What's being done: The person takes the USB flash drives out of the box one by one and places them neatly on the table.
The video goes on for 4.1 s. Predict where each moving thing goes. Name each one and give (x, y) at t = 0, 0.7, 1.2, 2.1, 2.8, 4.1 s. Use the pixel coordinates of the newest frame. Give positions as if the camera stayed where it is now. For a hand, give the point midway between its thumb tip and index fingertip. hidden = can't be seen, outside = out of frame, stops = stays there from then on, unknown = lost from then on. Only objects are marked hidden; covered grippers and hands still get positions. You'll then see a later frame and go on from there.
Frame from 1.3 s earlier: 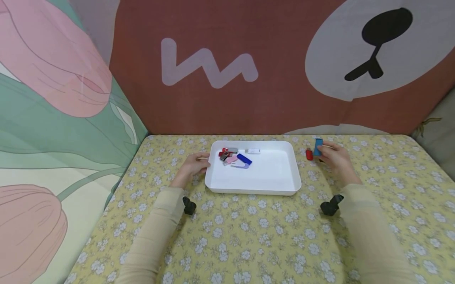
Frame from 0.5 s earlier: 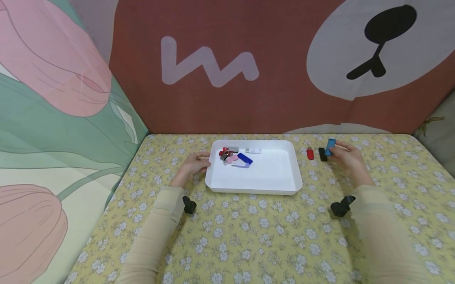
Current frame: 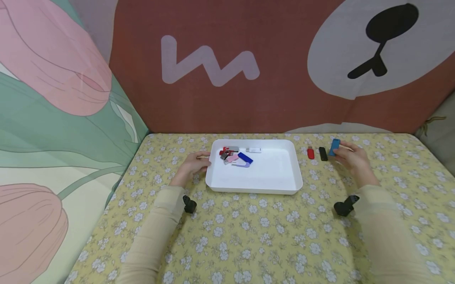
right hand: (337, 143) (341, 148) (341, 150) (342, 151) (343, 152) (340, 142)

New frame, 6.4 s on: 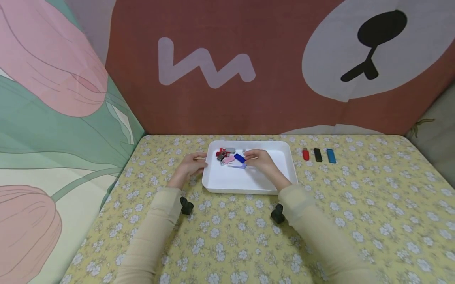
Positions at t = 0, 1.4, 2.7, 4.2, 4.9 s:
dark blue USB flash drive: (240, 159) (241, 158) (241, 160) (251, 156) (262, 151)
right hand: (247, 158) (245, 162) (246, 161) (254, 156) (264, 148)

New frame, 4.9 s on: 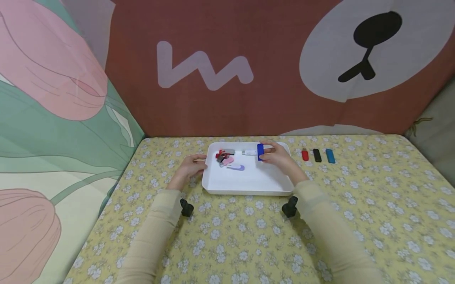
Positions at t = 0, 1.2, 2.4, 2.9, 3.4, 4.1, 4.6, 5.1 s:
dark blue USB flash drive: (261, 151) (292, 144) (318, 146) (327, 146) (332, 147) (340, 150) (344, 154) (343, 156)
right hand: (263, 149) (296, 139) (321, 143) (329, 142) (335, 145) (343, 147) (349, 151) (348, 154)

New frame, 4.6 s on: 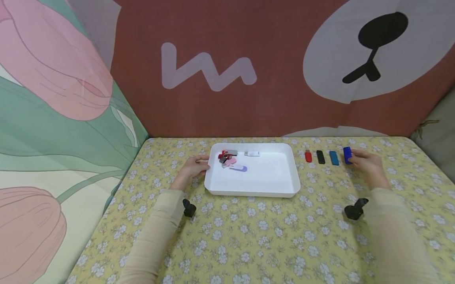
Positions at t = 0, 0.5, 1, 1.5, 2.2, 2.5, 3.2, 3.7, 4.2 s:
right hand: (353, 153) (351, 156) (353, 157) (353, 158) (356, 157) (347, 149) (289, 145) (266, 155) (256, 161)

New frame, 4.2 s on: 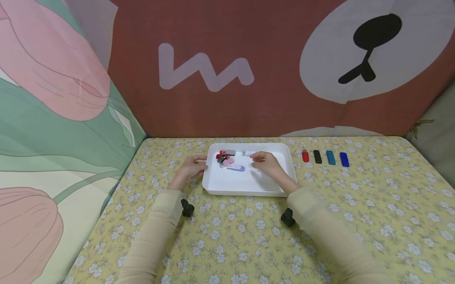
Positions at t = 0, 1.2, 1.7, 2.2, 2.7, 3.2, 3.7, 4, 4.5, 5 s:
white and lavender USB flash drive: (236, 167) (236, 167) (235, 167) (236, 167) (237, 167) (237, 167) (238, 165) (241, 161) (255, 147) (277, 138)
right hand: (253, 161) (243, 164) (242, 167) (242, 168) (243, 169) (242, 167) (244, 165) (246, 162) (259, 149) (280, 139)

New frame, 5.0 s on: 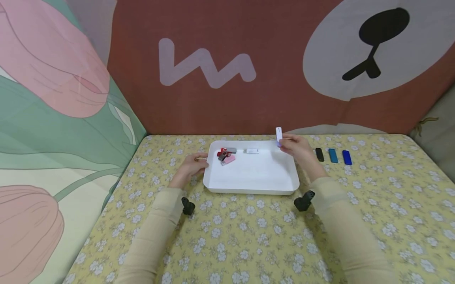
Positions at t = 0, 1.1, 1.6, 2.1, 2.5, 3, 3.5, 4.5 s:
white and lavender USB flash drive: (279, 136) (316, 139) (327, 142) (339, 145) (348, 148) (355, 151) (358, 154) (358, 157)
right hand: (282, 137) (317, 140) unknown

